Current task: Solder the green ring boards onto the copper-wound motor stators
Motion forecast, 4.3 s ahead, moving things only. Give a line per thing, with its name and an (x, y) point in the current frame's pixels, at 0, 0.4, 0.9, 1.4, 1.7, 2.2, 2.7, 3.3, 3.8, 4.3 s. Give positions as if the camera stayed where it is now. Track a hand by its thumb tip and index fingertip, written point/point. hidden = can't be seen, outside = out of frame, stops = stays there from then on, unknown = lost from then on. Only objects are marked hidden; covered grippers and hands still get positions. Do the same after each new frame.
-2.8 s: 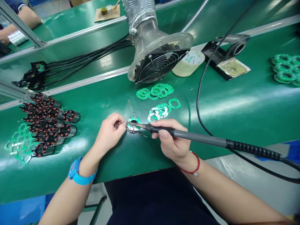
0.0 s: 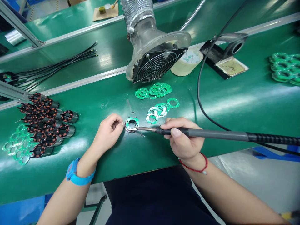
soldering iron: (202, 133) (202, 138) (148, 134) (150, 134) (148, 143) (186, 142) (173, 136) (151, 135) (142, 149) (164, 145)
motor stator with green ring top: (132, 124) (132, 124) (133, 125) (133, 130) (132, 133) (132, 129) (132, 129) (131, 128) (127, 133) (131, 130)
left hand: (121, 124)/(121, 127) (121, 124)/(122, 127) (134, 138)/(138, 136) (126, 125)/(126, 128) (127, 125)/(125, 129) (126, 123)/(124, 127) (126, 123)/(124, 127) (129, 135)/(129, 132) (128, 128)/(126, 130) (125, 125)/(123, 129)
right hand: (172, 129)/(162, 129) (170, 135)/(161, 133) (139, 125)/(128, 117) (138, 132)/(131, 115) (138, 135)/(128, 125) (157, 136)/(151, 129) (153, 130)/(151, 115) (137, 132)/(135, 114) (137, 141)/(122, 132) (144, 134)/(139, 122)

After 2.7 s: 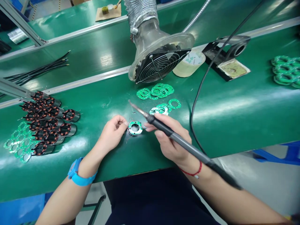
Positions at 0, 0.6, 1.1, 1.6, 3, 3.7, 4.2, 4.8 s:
soldering iron: (176, 137) (153, 135) (144, 149) (166, 145) (155, 133) (150, 134) (152, 130) (166, 130)
motor stator with green ring top: (135, 129) (137, 126) (132, 130) (135, 128) (134, 128) (136, 126) (136, 123) (100, 97)
left hand: (127, 123)/(125, 126) (130, 135)/(130, 132) (130, 128)/(128, 130) (126, 125)/(125, 129) (136, 136)/(132, 120) (136, 131)/(139, 119) (133, 133)/(135, 117) (96, 112)/(81, 99)
right hand: (155, 130)/(154, 115) (139, 132)/(137, 114) (138, 141)/(124, 131) (146, 134)/(142, 122) (140, 129)/(141, 112) (137, 131)/(137, 116) (138, 126)/(139, 113) (151, 124)/(153, 111)

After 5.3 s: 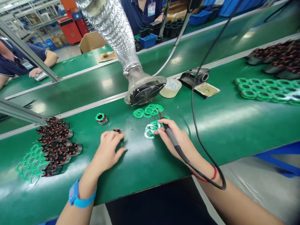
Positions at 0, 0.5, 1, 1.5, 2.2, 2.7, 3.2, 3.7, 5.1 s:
soldering iron: (172, 137) (147, 149) (154, 148) (176, 153) (188, 144) (186, 143) (188, 147) (169, 150) (149, 142)
copper-wound motor stator: (117, 134) (129, 142) (133, 143) (134, 146) (137, 143) (136, 142) (136, 142) (133, 143) (134, 143)
green ring board: (150, 133) (140, 140) (142, 139) (145, 137) (145, 137) (145, 137) (145, 137) (145, 137) (141, 139)
left hand: (123, 146)/(125, 137) (127, 148)/(128, 138) (134, 150)/(133, 137) (133, 151)/(138, 140) (139, 149)/(139, 136) (138, 148)/(137, 136) (137, 148)/(138, 136) (138, 149)/(130, 133) (124, 146)/(131, 136)
right hand: (159, 130)/(157, 123) (144, 146)/(136, 137) (146, 145)/(141, 136) (160, 146)/(155, 137) (169, 142)/(166, 141) (168, 141)/(164, 139) (169, 143)/(167, 138) (157, 145)/(153, 134) (139, 143)/(137, 129)

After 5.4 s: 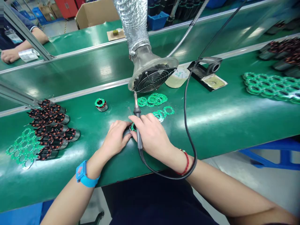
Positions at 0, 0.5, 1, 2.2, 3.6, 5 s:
soldering iron: (139, 131) (153, 133) (152, 134) (144, 138) (177, 139) (149, 144)
copper-wound motor stator: (133, 129) (139, 130) (137, 129) (134, 131) stops
left hand: (131, 132)/(132, 126) (144, 133)/(141, 123) (136, 133)/(143, 124) (128, 130)/(127, 132) (125, 128)/(125, 131) (128, 130)/(128, 133)
right hand: (134, 129)/(130, 118) (147, 130)/(141, 119) (146, 130)/(141, 118) (133, 137)/(131, 122) (152, 135)/(148, 132) (139, 136)/(131, 127)

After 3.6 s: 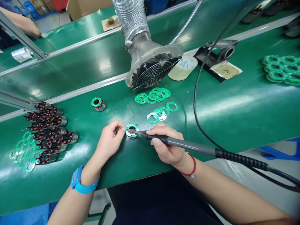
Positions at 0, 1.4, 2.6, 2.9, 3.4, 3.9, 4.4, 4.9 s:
soldering iron: (180, 143) (149, 147) (164, 139) (144, 139) (151, 135) (146, 144) (148, 145) (183, 144)
copper-wound motor stator: (132, 133) (132, 132) (133, 131) (132, 132) (136, 127) (133, 134) (132, 133) (134, 131)
green ring board: (132, 130) (132, 130) (133, 129) (132, 130) (137, 125) (134, 132) (132, 131) (134, 129)
right hand: (152, 138)/(148, 135) (138, 138)/(129, 129) (145, 132)/(141, 119) (139, 136)/(126, 124) (137, 131)/(136, 115) (135, 140)/(128, 126) (140, 137)/(130, 128) (155, 138)/(149, 132)

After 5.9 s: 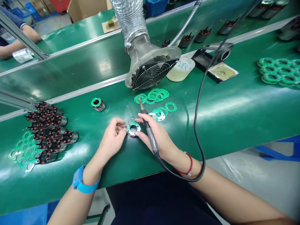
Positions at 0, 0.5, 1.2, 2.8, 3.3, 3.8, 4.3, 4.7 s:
soldering iron: (150, 134) (144, 140) (142, 133) (156, 126) (160, 136) (165, 144) (161, 126) (152, 130)
motor stator with green ring top: (98, 104) (98, 104) (98, 104) (86, 61) (74, 68) stops
copper-wound motor stator: (134, 131) (133, 130) (133, 130) (101, 60) (84, 69) stops
green ring board: (134, 129) (133, 128) (134, 128) (100, 56) (81, 65) stops
copper-wound motor stator: (69, 137) (69, 137) (69, 137) (69, 137) (69, 137) (78, 139) (134, 133) (133, 128)
green ring board: (152, 117) (152, 117) (152, 117) (152, 117) (152, 117) (152, 117) (148, 117) (142, 125)
left hand: (124, 129)/(125, 126) (135, 135)/(133, 121) (129, 134)/(124, 119) (99, 77)/(93, 72) (64, 99)/(60, 95) (83, 142)/(83, 138) (131, 149)/(129, 125) (135, 136)/(133, 121)
right hand: (137, 132)/(137, 115) (139, 131)/(135, 122) (132, 133)/(132, 118) (148, 128)/(151, 110) (150, 132)/(149, 115) (151, 132)/(148, 121) (156, 123)/(151, 112) (151, 129)/(141, 118)

